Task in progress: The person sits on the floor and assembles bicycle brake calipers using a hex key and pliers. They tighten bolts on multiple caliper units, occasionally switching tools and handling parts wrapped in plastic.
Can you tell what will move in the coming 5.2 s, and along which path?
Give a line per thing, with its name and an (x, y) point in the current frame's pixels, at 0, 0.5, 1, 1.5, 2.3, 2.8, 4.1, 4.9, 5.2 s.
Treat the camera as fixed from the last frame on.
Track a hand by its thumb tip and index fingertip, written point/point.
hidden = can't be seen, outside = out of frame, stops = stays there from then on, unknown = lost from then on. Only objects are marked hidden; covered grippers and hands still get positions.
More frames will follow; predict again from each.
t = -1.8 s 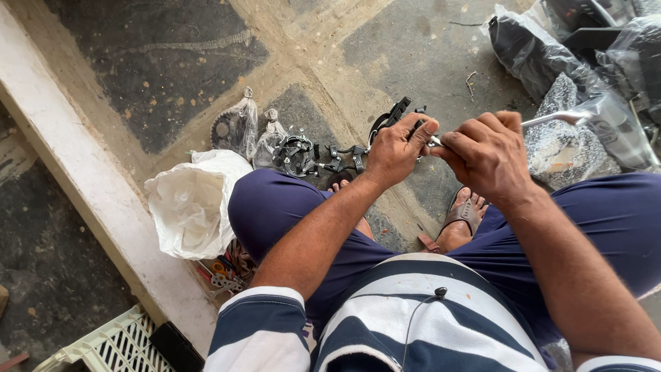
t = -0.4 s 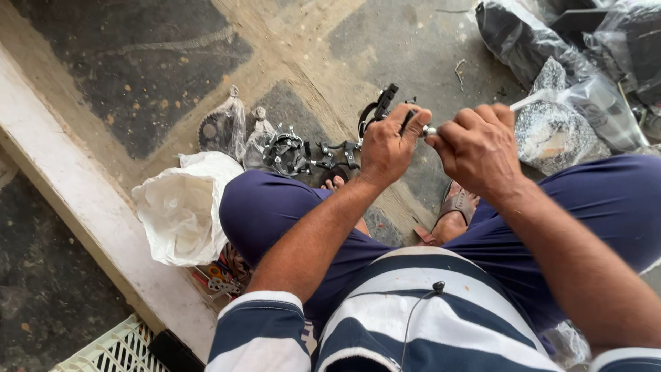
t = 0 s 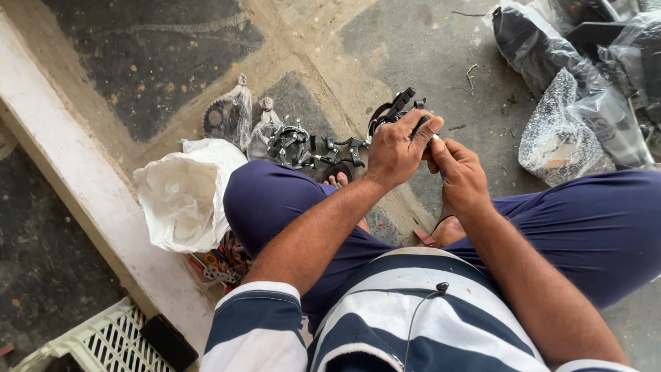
black bicycle brake caliper: (411, 112) (412, 112) (415, 111) (444, 135) (422, 126) (418, 143) (444, 148) (431, 123) (438, 120)
silver L-shaped socket wrench: (442, 165) (507, 127) (493, 139) (468, 173) (460, 150) (503, 146) (492, 157) (464, 193) (497, 165)
left hand: (439, 118)/(434, 119) (442, 121)/(437, 121) (421, 104)/(423, 110) (380, 86)/(391, 94) (431, 144)/(416, 133) (414, 164)/(415, 154) (446, 138)/(454, 130) (422, 101)/(441, 118) (440, 108)/(447, 126)
right hand: (435, 141)/(425, 156) (437, 143)/(455, 147) (427, 144)/(445, 145) (441, 143)/(436, 147) (450, 142)/(453, 151) (438, 168)/(451, 167) (446, 142)/(455, 128) (440, 162)/(444, 178) (456, 150)/(464, 161)

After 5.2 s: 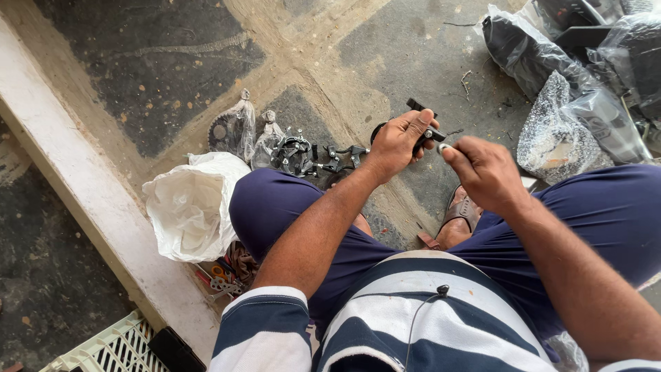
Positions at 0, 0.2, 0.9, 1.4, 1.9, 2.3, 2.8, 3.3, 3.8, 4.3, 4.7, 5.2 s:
black bicycle brake caliper: (426, 124) (417, 120) (399, 123) (395, 123) (398, 119) (393, 118) (405, 115) (398, 122) (419, 126) (416, 129) (414, 123) (406, 114)
silver L-shaped socket wrench: (483, 165) (507, 117) (498, 119) (490, 127) (440, 163) (499, 101) (435, 149) (499, 114) (501, 154) (458, 137) (468, 143) (493, 129)
left hand: (426, 112)/(435, 130) (436, 120)/(434, 134) (435, 124)/(428, 129) (434, 125)/(426, 132) (428, 118)/(424, 129) (432, 124)/(426, 129) (428, 118)/(426, 122) (433, 128)/(427, 135) (413, 111)/(417, 124) (422, 128)/(414, 142) (380, 86)/(396, 106) (402, 115)/(408, 135)
right hand: (444, 151)/(452, 162) (433, 150)/(453, 149) (436, 146)/(455, 149) (426, 149)/(442, 148) (427, 154)/(433, 165) (428, 142)/(448, 139) (431, 142)/(423, 157) (427, 151)/(448, 153) (433, 160)/(454, 160) (431, 132)/(432, 112) (429, 140)/(421, 141) (460, 115)/(452, 124)

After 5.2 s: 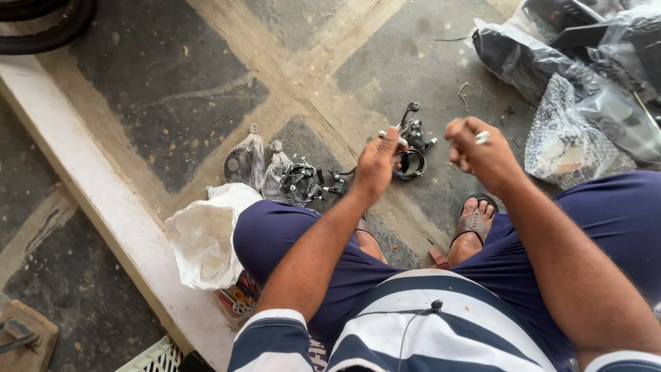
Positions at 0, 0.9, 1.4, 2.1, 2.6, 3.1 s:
black bicycle brake caliper: (401, 129) (403, 167) (348, 99) (423, 114) (451, 153) hidden
silver L-shaped socket wrench: (480, 139) (465, 133) (390, 201) (377, 169) stops
left hand: (396, 130)/(406, 148) (404, 137)/(405, 163) (354, 101)/(365, 121) (455, 166)/(444, 156) (300, 260)/(302, 269) (277, 273)/(262, 278)
right hand: (451, 126)/(447, 135) (416, 165)/(427, 156) (383, 209)/(389, 202) (441, 123)/(441, 126) (440, 148)/(445, 151) (427, 148)/(438, 153)

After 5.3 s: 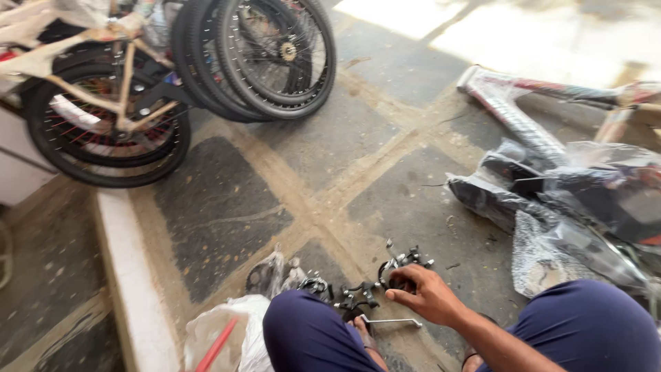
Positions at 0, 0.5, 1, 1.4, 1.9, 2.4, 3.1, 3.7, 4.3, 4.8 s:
black bicycle brake caliper: (396, 267) (402, 308) (400, 294) (396, 304) (393, 298) (390, 274) (413, 295) (417, 296) (407, 308) (416, 336)
red-handled pliers: (219, 343) (409, 294) (415, 278) (408, 290) (440, 281) (430, 290) (428, 263) (434, 260) (418, 271) (428, 270)
left hand: (193, 323)/(187, 288) (410, 276)/(399, 268) (396, 276)/(400, 275) (404, 282)/(415, 271) (396, 273)/(407, 269) (398, 271)/(391, 256) (404, 295)/(415, 278) (408, 302)/(417, 282) (413, 294)/(413, 278) (404, 292)/(407, 288)
right hand: (388, 295)/(393, 275) (401, 313)/(402, 310) (410, 306)/(402, 307) (409, 323)/(401, 324) (434, 302)/(428, 301) (429, 320)/(433, 320) (425, 289)/(425, 292) (424, 295)/(426, 288) (418, 308)/(416, 291) (422, 306)/(426, 300)

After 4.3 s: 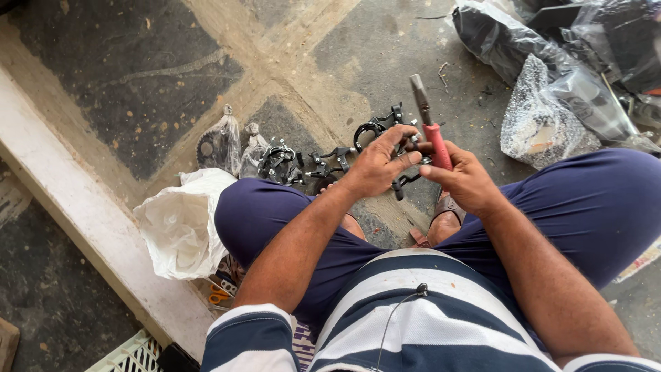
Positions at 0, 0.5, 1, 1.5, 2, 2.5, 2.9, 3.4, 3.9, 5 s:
black bicycle brake caliper: (409, 172) (412, 197) (395, 205) (397, 210) (404, 173) (443, 133) (435, 148) (428, 160) (402, 154) (416, 168)
red-handled pliers: (431, 128) (440, 125) (396, 169) (414, 153) (437, 132) (469, 103) (447, 97) (442, 106) (454, 134) (457, 160)
left hand: (420, 156)/(420, 136) (405, 153)/(408, 147) (400, 111)/(398, 102) (416, 106)/(413, 95) (407, 100)/(401, 88) (434, 155)/(436, 125) (422, 130)/(421, 113) (416, 128)/(404, 108) (418, 128)/(407, 111) (428, 143)/(424, 137)
right hand: (422, 170)/(419, 150) (423, 165)/(426, 158) (397, 187)/(398, 167) (362, 183)/(360, 173) (395, 147)/(401, 154) (470, 104)/(455, 116) (447, 126)/(431, 126) (433, 138)/(425, 139) (451, 171)/(449, 154) (459, 200)/(453, 177)

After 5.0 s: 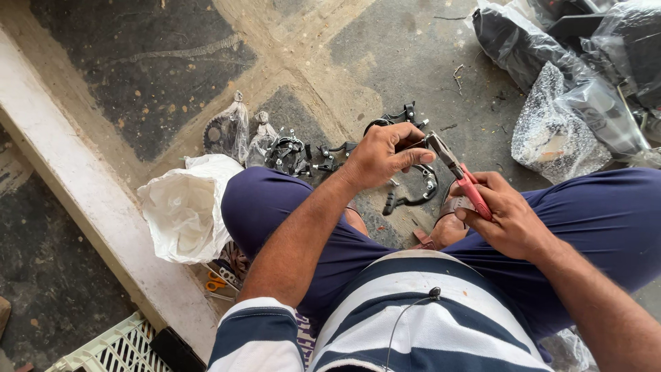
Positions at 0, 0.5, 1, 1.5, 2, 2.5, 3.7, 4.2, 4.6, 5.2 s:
black bicycle brake caliper: (418, 181) (418, 196) (419, 193) (422, 191) (425, 191) (388, 178) (404, 185) (394, 135) (397, 136) (398, 127)
red-handled pliers: (461, 174) (495, 139) (478, 149) (457, 168) (456, 169) (450, 191) (465, 191) (455, 174) (452, 174) (443, 153)
left hand: (432, 156)/(429, 149) (430, 155)/(435, 145) (433, 159)/(433, 134) (432, 153)/(438, 149) (432, 170)/(425, 155) (409, 128)/(396, 152) (419, 147)/(415, 176) (391, 114)/(381, 116) (398, 119)/(384, 124) (396, 99)/(382, 104)
right hand: (460, 214)/(455, 191) (473, 176)/(470, 149) (464, 181)/(462, 157) (450, 195)/(453, 178) (457, 203)/(456, 193) (454, 219)/(461, 192) (463, 232)/(459, 206) (457, 213)/(463, 181) (451, 209)/(456, 183) (442, 185)/(448, 172)

